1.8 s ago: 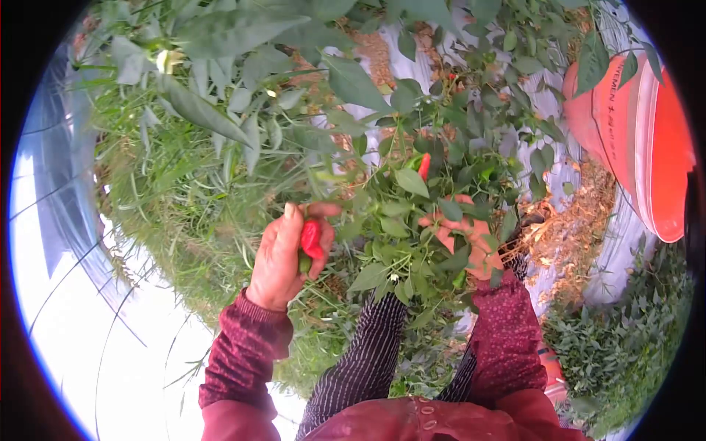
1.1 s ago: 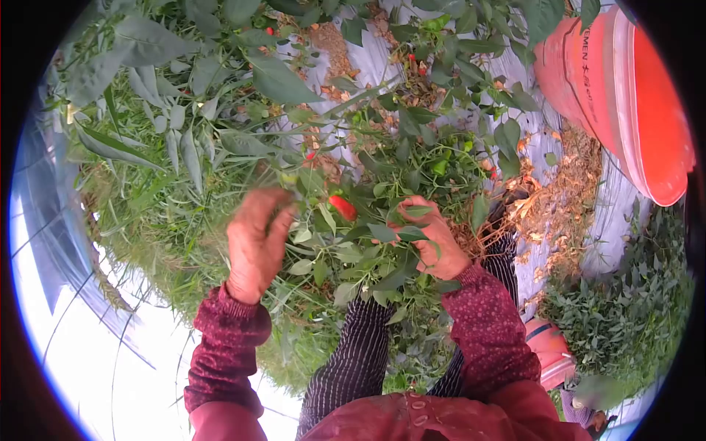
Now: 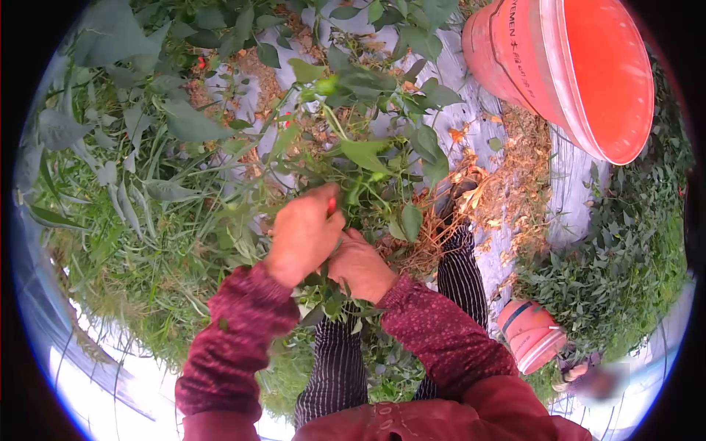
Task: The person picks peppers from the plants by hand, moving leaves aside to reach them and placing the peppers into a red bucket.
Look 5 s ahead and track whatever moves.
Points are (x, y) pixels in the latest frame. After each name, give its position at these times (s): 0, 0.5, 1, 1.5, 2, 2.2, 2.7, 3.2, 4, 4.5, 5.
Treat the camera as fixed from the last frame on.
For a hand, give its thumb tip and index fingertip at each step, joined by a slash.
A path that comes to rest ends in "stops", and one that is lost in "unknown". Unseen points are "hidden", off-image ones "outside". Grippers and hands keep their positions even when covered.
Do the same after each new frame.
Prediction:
handful of red and green peppers: (331, 206) (320, 237) (409, 246) (280, 128) (260, 137) (280, 150) (350, 193) (436, 181) (672, 123) hidden hidden
small pepper plant: (347, 187) (334, 192) (347, 176) (327, 191) (322, 196) (318, 189) (353, 187) (366, 164) (387, 168) (358, 190) (337, 215)
left hand: (341, 218)/(336, 200) (334, 247)/(327, 236) (429, 272)/(442, 239) (316, 137)/(318, 134) (284, 135)/(282, 137) (304, 164)/(300, 161) (348, 198)/(361, 176) (435, 198)/(433, 172) unknown
right hand: (335, 281)/(336, 278) (339, 279)/(339, 272) (338, 282)/(325, 250) (341, 272)/(334, 246) (352, 273)/(339, 249) (351, 247)/(350, 210) (418, 210)/(394, 185) (383, 222)/(397, 188) (380, 236)/(381, 209) (360, 265)/(354, 249) (330, 325)/(318, 306)

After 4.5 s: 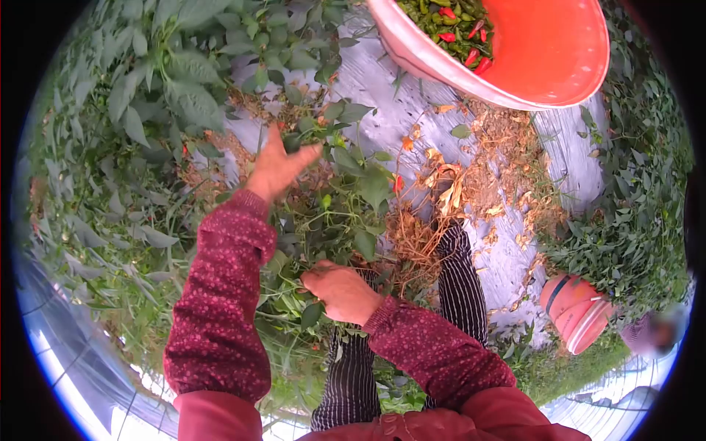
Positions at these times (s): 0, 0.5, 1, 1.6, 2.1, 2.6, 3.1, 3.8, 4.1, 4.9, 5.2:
red plastic bucket: (499, 46) (499, 46) (499, 46) (499, 46) (499, 46) (499, 46) (499, 38) (491, 27) (479, 26) stops
small pepper plant: (329, 226) (326, 249) (299, 262) (304, 252) (322, 247) (322, 247) (322, 247) hidden hidden hidden hidden
large leafy pepper plant: hidden hidden hidden (177, 117) (177, 117) (177, 117) (177, 117) (167, 72) (155, 93) (165, 99) (163, 99)
left hand: (317, 150)/(292, 124) (337, 298)/(352, 281) (296, 313)/(302, 307) (286, 321)/(293, 303) (261, 340)/(270, 324) (255, 298)/(262, 289) outside (118, 102)/(119, 100) (117, 125)/(114, 127) (121, 148)/(114, 125) (121, 147)/(116, 127)
right hand: (322, 297)/(312, 285) (323, 349)/(312, 334) (319, 337)/(314, 321) (364, 303)/(367, 287) (459, 364)/(463, 341) (529, 93)/(472, 110) (492, 93)/(474, 95) (496, 89)/(470, 98) (299, 27)/(302, 64) (162, 106)/(181, 104) (152, 96)/(156, 92)

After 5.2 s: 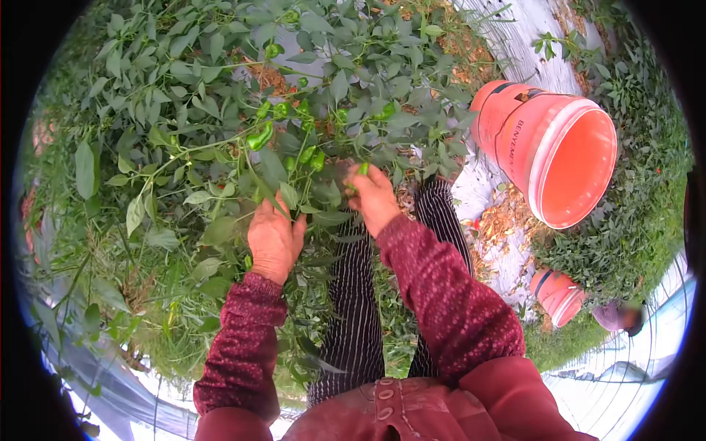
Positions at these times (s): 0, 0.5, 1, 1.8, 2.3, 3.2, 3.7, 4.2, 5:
handful of green peppers: (357, 176) (382, 219) (367, 214) (344, 208) (342, 237) (341, 304) hidden hidden (449, 208)
large leafy pepper plant: (281, 143) (293, 136) (292, 135) (284, 143) (288, 140) (297, 158) (289, 155) (293, 154) (361, 113)
left hand: (300, 220)/(279, 195) (298, 223)/(285, 213) (287, 196)/(272, 190) (276, 188)/(273, 190) (283, 185)/(283, 180) (286, 219)/(283, 211) (271, 218)/(263, 199) (274, 223)/(255, 191) (355, 198)/(380, 165)
right hand: (351, 178)/(351, 173) (374, 222)/(371, 219) (334, 183)/(341, 178) (333, 212)/(331, 202) (308, 231)/(306, 211) (338, 309)/(329, 304) (353, 173)/(362, 158) (352, 169)/(356, 164) (455, 211)/(441, 197)

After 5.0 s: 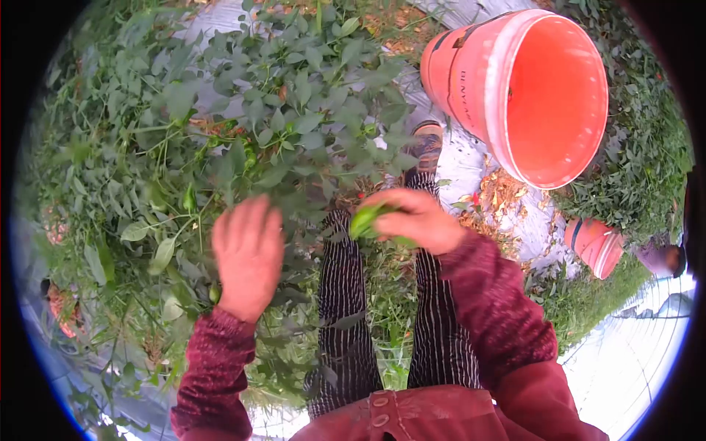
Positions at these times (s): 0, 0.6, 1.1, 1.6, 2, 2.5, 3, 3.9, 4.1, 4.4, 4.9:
handful of green peppers: hidden hidden hidden (376, 257) (368, 239) (350, 334) (350, 218) (372, 189) (334, 195) (337, 194) (357, 219)
large leafy pepper plant: (243, 160) (281, 128) (264, 142) (268, 141) (271, 145) (267, 149) (267, 153) (276, 160) stops
left hand: (273, 238)/(274, 205) (329, 162)/(330, 150) (309, 204)/(313, 193) (303, 207)/(309, 187) (303, 208)/(311, 190) (302, 214)/(304, 188) (305, 233)/(317, 195) (321, 248)/(324, 233) (310, 247)/(318, 232) (318, 242)/(327, 221) (334, 238)/(340, 217)
right hand: (377, 223)/(362, 209) (564, 119)/(560, 97) (350, 209)/(343, 189) (371, 270)/(362, 263) (371, 247)/(361, 225) (346, 357)/(340, 344) (337, 230)/(341, 223) (359, 197)/(361, 187) (337, 202)/(325, 176) (335, 207)/(328, 193) (341, 203)/(327, 199)

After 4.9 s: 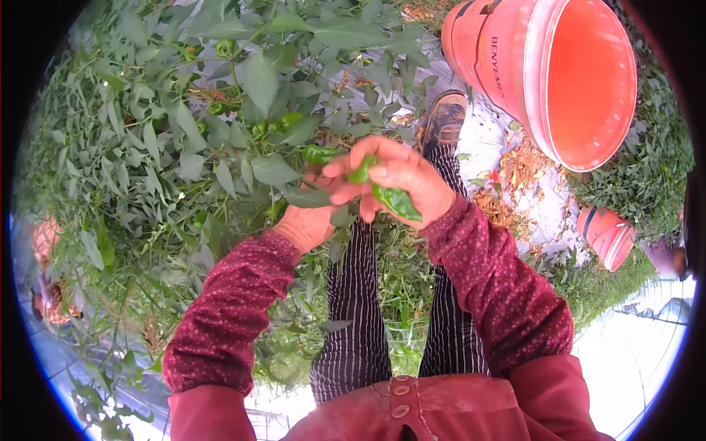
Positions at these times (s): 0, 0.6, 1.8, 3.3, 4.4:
handful of green peppers: (384, 190) hidden hidden (367, 231) hidden
large leafy pepper plant: (281, 121) (293, 126) (267, 123) (278, 127) (278, 127)
left hand: (350, 212)/(357, 189) (353, 209)/(358, 191) (320, 222)/(337, 204) (352, 219)/(348, 200) (237, 271)/(239, 246)
right hand: (366, 170)/(347, 165) (339, 165)/(338, 157) (306, 163)/(311, 142) (339, 222)/(330, 200) (321, 250)/(301, 224)

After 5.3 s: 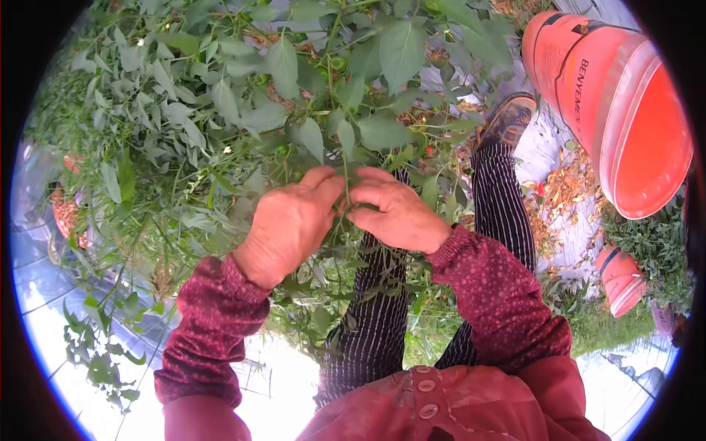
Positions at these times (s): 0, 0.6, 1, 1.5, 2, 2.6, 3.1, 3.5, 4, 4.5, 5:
handful of green peppers: hidden (282, 213) (300, 223) (326, 236) (447, 264) hidden hidden hidden hidden hidden hidden
large leafy pepper plant: (342, 127) (332, 135) (322, 123) (344, 114) (355, 89) (343, 98) (347, 124) (337, 128) (332, 136) (320, 135) (325, 148)
left hand: (328, 212)/(336, 186) (285, 222)/(282, 209) (264, 223)/(262, 216) (333, 253)/(325, 220) (453, 285)/(470, 247) (400, 184)/(413, 165) (317, 168)/(309, 148) (303, 199)/(304, 185) (312, 220)/(296, 198) (346, 253)/(340, 227) (365, 254)/(352, 241)
right hand: (356, 217)/(350, 208) (346, 220)/(355, 214) (337, 224)/(348, 217) (333, 214)/(316, 203) (358, 210)/(343, 198) (340, 210)/(338, 211) (352, 226)/(348, 220) (351, 226)/(349, 225) (356, 227)/(346, 224) (344, 209)/(339, 195) (355, 188)/(351, 196)

